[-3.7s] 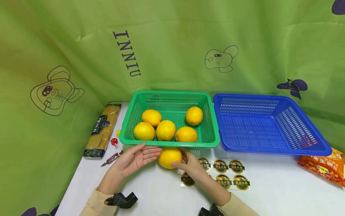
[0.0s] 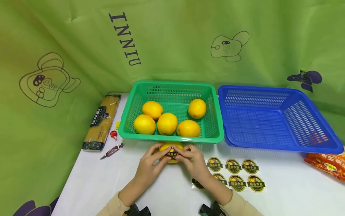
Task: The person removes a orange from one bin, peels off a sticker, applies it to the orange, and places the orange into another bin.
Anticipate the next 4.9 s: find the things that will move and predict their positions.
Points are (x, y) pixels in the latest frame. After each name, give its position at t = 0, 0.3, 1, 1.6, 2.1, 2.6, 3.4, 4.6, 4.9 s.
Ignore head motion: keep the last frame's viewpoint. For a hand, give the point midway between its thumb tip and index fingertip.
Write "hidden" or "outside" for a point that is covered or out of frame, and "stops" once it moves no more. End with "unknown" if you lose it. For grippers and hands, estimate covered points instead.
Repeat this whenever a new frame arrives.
orange: (171, 152) (172, 154) (183, 162) (298, 92) (287, 99) (278, 113) (275, 115) (281, 117) (278, 118)
round black and gold sticker: (172, 154) (173, 156) (188, 169) (310, 88) (294, 95) (284, 109) (280, 112) (285, 116) (284, 117)
left hand: (170, 155) (170, 155) (186, 168) (302, 91) (292, 96) (283, 110) (274, 113) (277, 117) (232, 146)
right hand: (174, 154) (186, 155) (281, 150) (281, 150) (282, 151) stops

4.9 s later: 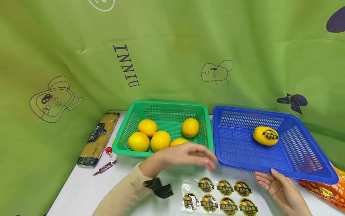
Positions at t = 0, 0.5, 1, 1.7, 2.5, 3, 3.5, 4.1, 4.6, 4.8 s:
orange: (147, 128) (147, 128) (147, 128) (147, 128) (149, 121) (170, 127) (179, 181) (176, 169) stops
left hand: (214, 161) (157, 157) stops
right hand: (269, 172) (256, 181) (186, 122) (149, 122) (149, 119) (173, 126) (184, 178) (181, 169) stops

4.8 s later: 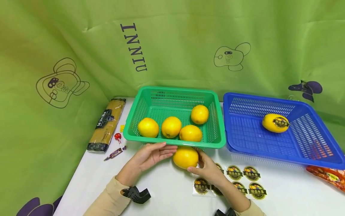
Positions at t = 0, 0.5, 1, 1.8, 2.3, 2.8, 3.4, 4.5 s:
orange: (185, 157) (185, 157) (185, 157) (185, 157) (185, 157) (185, 157) (185, 156) (196, 166)
round black and gold sticker: (215, 172) (215, 172) (215, 172) (218, 173) (218, 175) (186, 159) (187, 158) (203, 172)
left hand: (169, 145) (170, 154) (218, 184) (214, 176) (214, 176) (180, 161) (185, 158) (201, 171)
right hand: (190, 156) (198, 159) (219, 168) (222, 173) (221, 175) (191, 161) (188, 158) (274, 155)

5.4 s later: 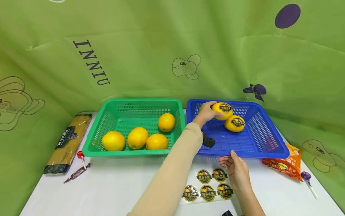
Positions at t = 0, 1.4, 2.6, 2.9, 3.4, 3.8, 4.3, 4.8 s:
orange: (222, 111) (222, 120) (221, 123) stops
round black and gold sticker: (225, 108) (225, 118) (225, 124) stops
left hand: (220, 107) (221, 118) (221, 116) (216, 114) (149, 165) (142, 155) stops
right hand: (229, 155) (228, 155) (228, 156) (229, 157) (225, 161) (193, 139) (156, 114) (158, 121)

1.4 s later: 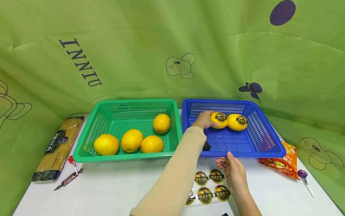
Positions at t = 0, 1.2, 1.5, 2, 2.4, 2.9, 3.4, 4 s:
left hand: (217, 118) (218, 116) (212, 115) (144, 169) (136, 159) stops
right hand: (225, 157) (225, 157) (226, 158) (222, 162) (189, 141) (151, 115) (153, 122) unknown

